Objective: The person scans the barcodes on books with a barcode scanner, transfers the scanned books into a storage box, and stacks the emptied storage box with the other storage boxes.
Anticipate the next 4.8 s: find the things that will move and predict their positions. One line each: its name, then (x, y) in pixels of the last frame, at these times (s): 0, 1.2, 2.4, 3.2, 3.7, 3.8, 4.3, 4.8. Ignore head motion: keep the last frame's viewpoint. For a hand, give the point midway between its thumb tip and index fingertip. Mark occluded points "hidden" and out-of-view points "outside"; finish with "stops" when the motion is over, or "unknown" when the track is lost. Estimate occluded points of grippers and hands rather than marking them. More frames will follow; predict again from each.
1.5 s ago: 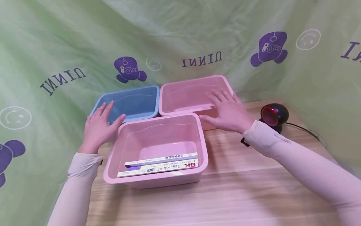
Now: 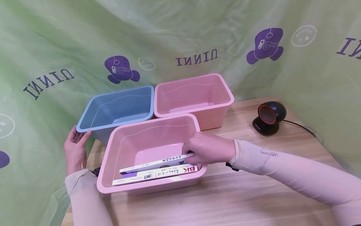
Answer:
white book with astronomer illustration: (157, 164) (154, 155) (165, 124) (216, 114) (245, 116) (251, 123) (263, 141) (269, 147)
right hand: (190, 161) (185, 146) (206, 113) (254, 116) (283, 124) (286, 129) (291, 139) (294, 142)

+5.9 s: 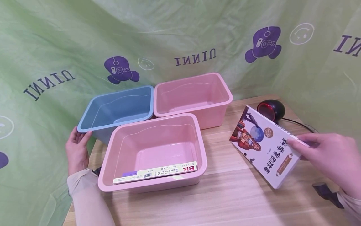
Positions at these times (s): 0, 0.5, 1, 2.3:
white book with astronomer illustration: (267, 147) (267, 148) (267, 147) (173, 89)
right hand: (294, 141) (293, 144) (292, 142) (198, 71)

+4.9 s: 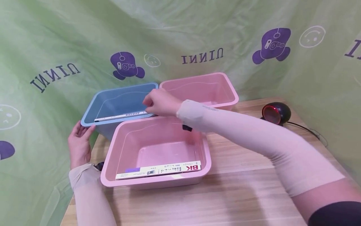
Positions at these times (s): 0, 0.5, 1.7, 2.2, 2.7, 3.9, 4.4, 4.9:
purple book: (162, 166) (162, 166) (161, 164) (156, 160) (152, 143) (223, 130) (259, 126) (268, 144)
right hand: (147, 111) (179, 147) (192, 160) (185, 154) (187, 136) (257, 125) (298, 129) (296, 141)

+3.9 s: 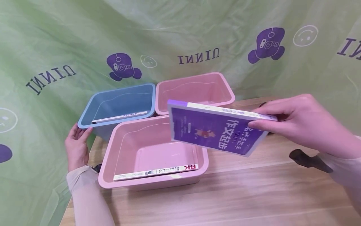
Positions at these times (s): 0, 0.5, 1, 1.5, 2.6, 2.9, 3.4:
purple book: (219, 129) (255, 124) (264, 142) (266, 148) (249, 131) (241, 110) (185, 97)
right hand: (252, 124) (292, 127) (291, 139) (290, 141) (276, 126) (270, 102) (206, 82)

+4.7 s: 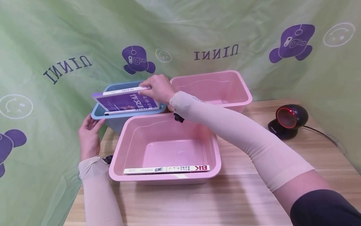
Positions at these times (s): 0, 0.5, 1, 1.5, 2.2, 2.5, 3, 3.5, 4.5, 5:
purple book: (127, 100) (128, 108) (130, 109) hidden hidden hidden hidden hidden hidden hidden
dark BK book with doll photo: (166, 169) (166, 169) (166, 169) (166, 169) (166, 169) (166, 169) (165, 168) (166, 167) (162, 147) (176, 116)
right hand: (137, 90) (142, 108) (148, 111) (152, 107) (190, 138) (200, 163) (203, 169) (201, 166) (197, 137) (225, 108)

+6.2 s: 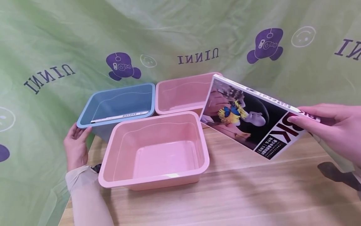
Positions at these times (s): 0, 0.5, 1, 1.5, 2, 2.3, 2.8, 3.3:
dark BK book with doll photo: (252, 117) (265, 140) (271, 148) (271, 148) (269, 147) (269, 146) (265, 148) (258, 120)
right hand: (292, 115) (297, 137) (304, 140) (303, 139) (298, 140) (297, 141) (290, 140) (291, 106)

